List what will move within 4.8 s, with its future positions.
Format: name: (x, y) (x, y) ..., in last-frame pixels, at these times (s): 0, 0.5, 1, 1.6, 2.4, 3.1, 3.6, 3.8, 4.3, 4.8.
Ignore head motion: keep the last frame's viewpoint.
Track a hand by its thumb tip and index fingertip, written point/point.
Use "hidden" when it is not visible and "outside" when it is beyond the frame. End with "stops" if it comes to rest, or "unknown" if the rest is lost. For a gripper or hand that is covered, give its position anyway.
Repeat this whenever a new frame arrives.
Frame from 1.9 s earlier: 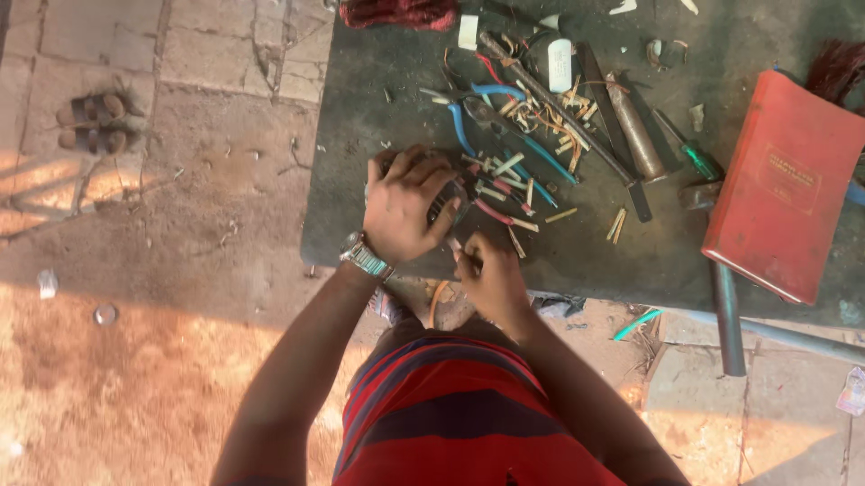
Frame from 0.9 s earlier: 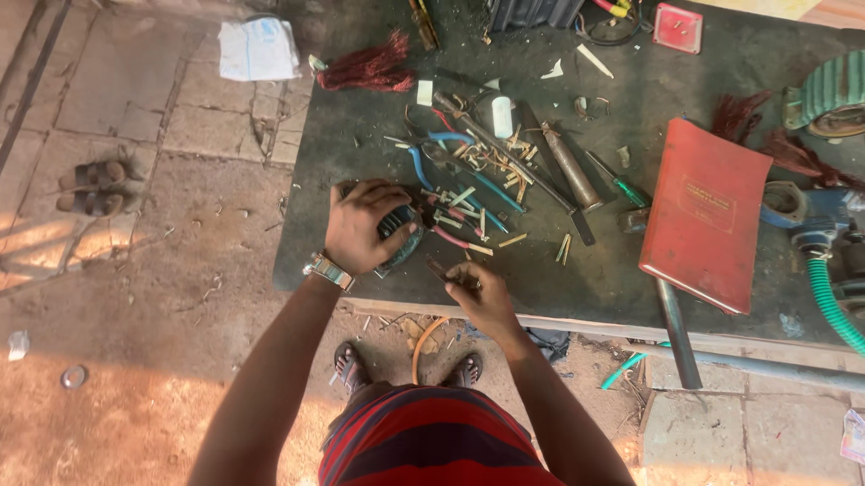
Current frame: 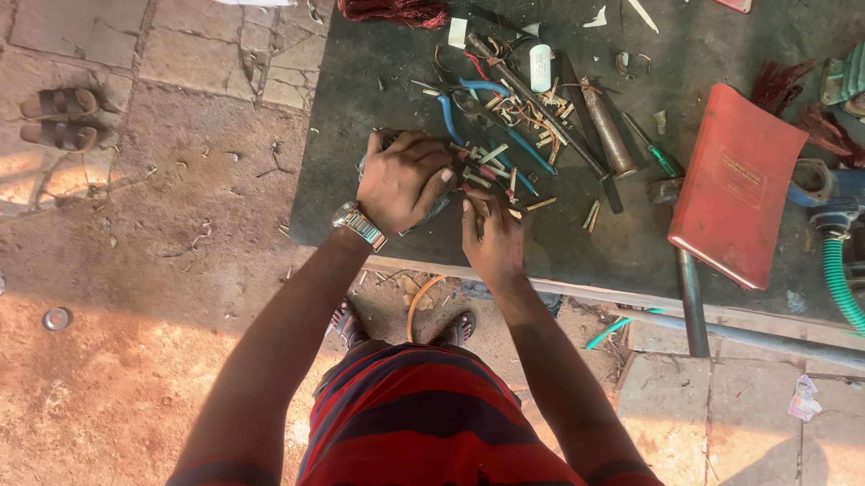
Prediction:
flat rusty brown strip: (484, 197) (483, 200) (485, 210) (495, 198) (477, 219) (460, 226) (481, 214) (468, 217) (487, 207) (454, 219)
left hand: (449, 174)/(448, 159) (451, 179)/(450, 162) (460, 183)/(457, 164) (459, 183)/(457, 165) (457, 183)/(457, 164) (457, 186)/(454, 168) (459, 187)/(459, 167) (460, 184)/(458, 164) (430, 233)/(406, 158) (430, 211)/(422, 149)
right hand: (469, 204)/(472, 192) (469, 208)/(471, 201) (472, 213)/(474, 207) (481, 207)/(481, 202) (469, 213)/(472, 190) (460, 223)/(457, 215) (469, 209)/(469, 204) (457, 210)/(463, 207) (473, 211)/(477, 201) (450, 221)/(457, 211)

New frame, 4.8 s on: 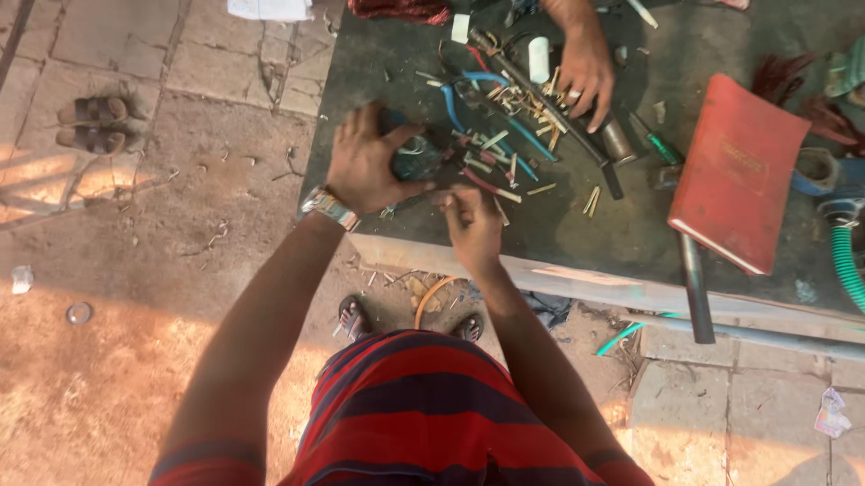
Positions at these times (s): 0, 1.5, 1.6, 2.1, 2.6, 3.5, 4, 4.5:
finned metal motor housing: (400, 157) (418, 170) (420, 170) (418, 168) (413, 169) (401, 178) (413, 171) (409, 179)
flat rusty brown strip: (453, 197) (477, 179) (469, 189) (455, 203) (450, 207) (464, 200) (467, 194) (469, 192)
left hand: (427, 184)/(419, 122) (446, 167)/(437, 146) (445, 169)/(437, 147) (446, 169)/(438, 145) (431, 167)/(418, 137) (438, 198)/(419, 139) (470, 165)/(428, 139) (466, 170)/(426, 141)
right hand: (449, 198)/(456, 189) (474, 179)/(474, 172) (465, 183)/(465, 178) (449, 207)/(449, 195) (449, 203)/(448, 196) (456, 204)/(461, 202) (457, 193)/(462, 189) (464, 194)/(469, 200)

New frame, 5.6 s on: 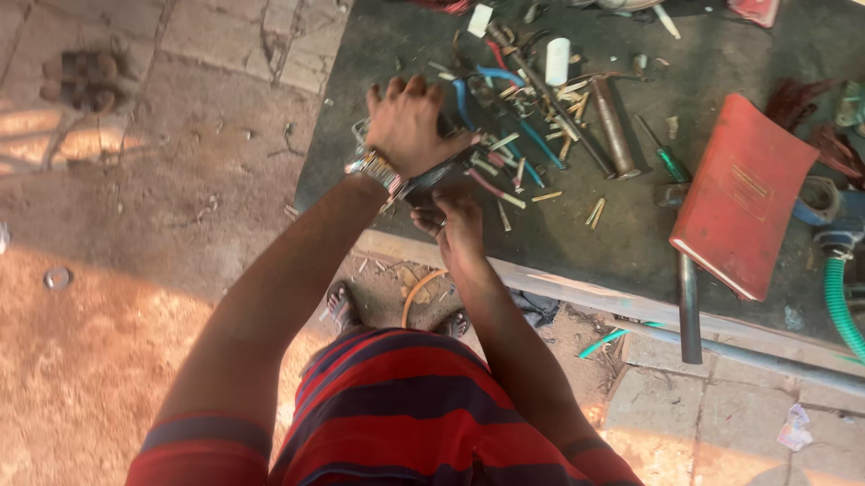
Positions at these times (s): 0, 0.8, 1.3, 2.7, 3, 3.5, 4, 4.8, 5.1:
flat rusty brown strip: (432, 197) (487, 175) (486, 166) (512, 194) (487, 197) (483, 167) (479, 171) (474, 180) (473, 186)
left hand: (478, 144)/(439, 96) (453, 140)/(446, 127) (457, 141)/(447, 130) (432, 174)/(403, 72) (425, 179)/(432, 110) (463, 142)/(449, 111) (465, 142)/(452, 120) (457, 146)/(451, 120) (458, 145)/(453, 118)
right hand: (438, 192)/(432, 190) (475, 178)/(486, 161) (476, 173)/(479, 161) (507, 195)/(513, 191) (480, 196)/(480, 193) (469, 169)/(475, 163) (469, 172)/(470, 162) (465, 177)/(468, 163) (468, 190)/(492, 159)

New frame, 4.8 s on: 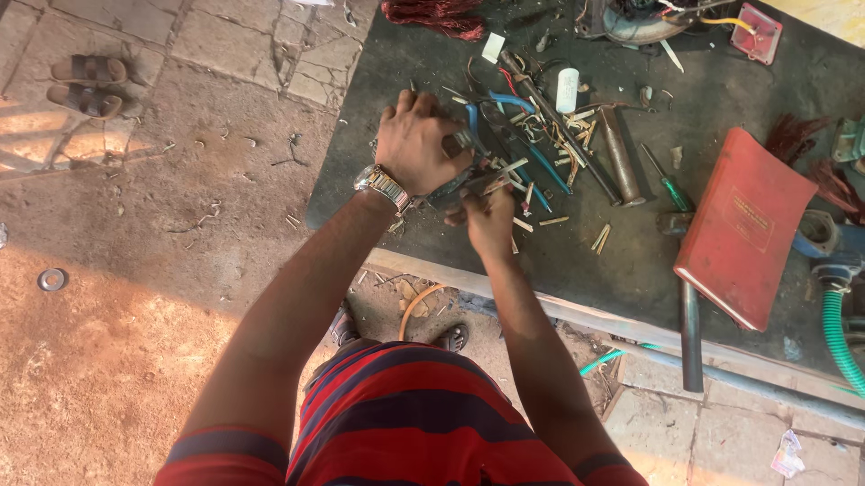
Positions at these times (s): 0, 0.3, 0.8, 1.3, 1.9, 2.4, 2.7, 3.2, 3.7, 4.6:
flat rusty brown strip: (478, 193) (477, 199) (491, 193) (499, 189) (476, 196) (494, 190) (470, 196) (464, 203) (478, 228) (482, 203)
left hand: (464, 158)/(459, 132) (466, 158)/(461, 130) (465, 163)/(461, 132) (466, 154)/(459, 136) (471, 151)/(461, 139) (467, 154)/(463, 133) (467, 154)/(461, 129) (454, 158)/(456, 133) (463, 140)/(455, 129) (469, 118)/(451, 117)
right hand: (469, 190)/(474, 176) (472, 202)/(498, 173) (476, 198)/(477, 187) (486, 189)/(490, 185) (473, 194)/(480, 184) (476, 188)/(481, 182) (462, 194)/(469, 189) (456, 201)/(454, 199) (479, 212)/(482, 203) (474, 204)/(476, 188)

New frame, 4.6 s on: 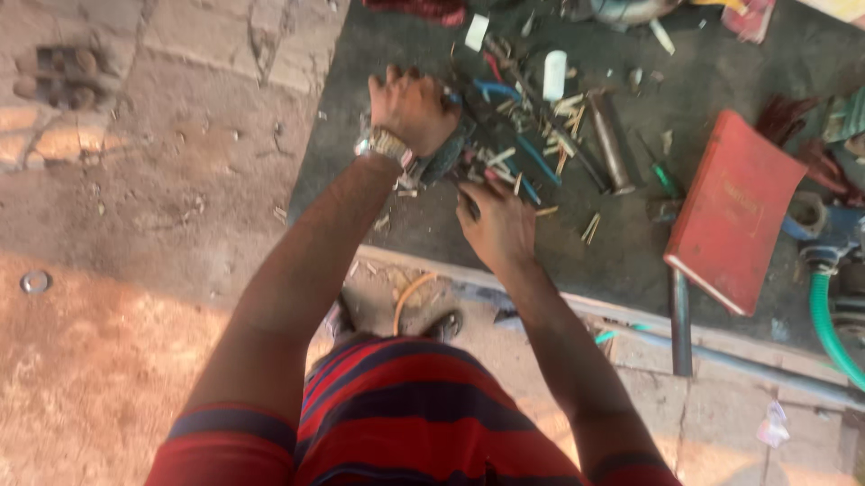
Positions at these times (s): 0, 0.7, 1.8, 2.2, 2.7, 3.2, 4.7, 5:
finned metal motor housing: (424, 131) (423, 135) (426, 128) (434, 125) (429, 129) (411, 148) stops
flat rusty brown strip: (469, 193) (449, 185) (465, 175) (506, 148) (499, 144) (470, 154) (509, 145) (509, 145)
left hand: (453, 105)/(435, 103) (461, 129)/(443, 124) (457, 111)/(447, 92) (476, 138)/(475, 104) (431, 169)/(450, 96) (424, 132)/(430, 119) (437, 163)/(430, 129) (428, 166)/(422, 134)
right hand: (461, 194)/(462, 178) (440, 192)/(439, 181) (473, 195)/(469, 167) (500, 160)/(516, 142) (487, 147)/(496, 148) (471, 142)/(471, 150) outside (505, 23)/(504, 11)

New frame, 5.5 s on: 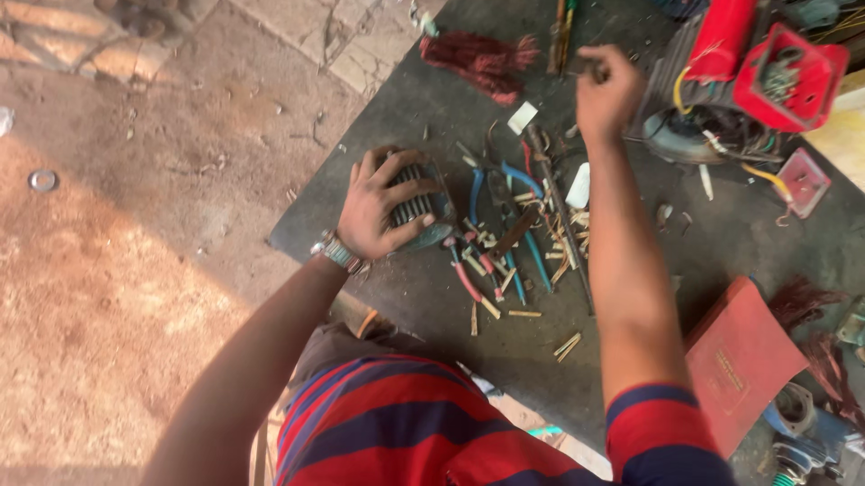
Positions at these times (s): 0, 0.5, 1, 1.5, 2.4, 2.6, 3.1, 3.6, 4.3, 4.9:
finned metal motor housing: (411, 200) (420, 205) (428, 208) stops
small gray scraper blade: (592, 70) (464, 276) (474, 242) (459, 256) (458, 256) (471, 237) (471, 238) (466, 248) (456, 256) (442, 256)
left hand: (426, 224)/(435, 188) (439, 216)/(448, 189) (453, 215)/(459, 189) (459, 215)/(462, 188) (456, 210)/(456, 186) (454, 209)/(456, 187) (450, 208)/(450, 187) stops
right hand: (581, 61)/(579, 48) (473, 305)/(482, 270) (477, 269)/(476, 234) (461, 268)/(461, 250) (454, 261)/(453, 249) (455, 261)/(460, 244) (454, 261)/(459, 247) (466, 259)/(466, 247) (460, 268)/(462, 254) (440, 258)/(443, 252)

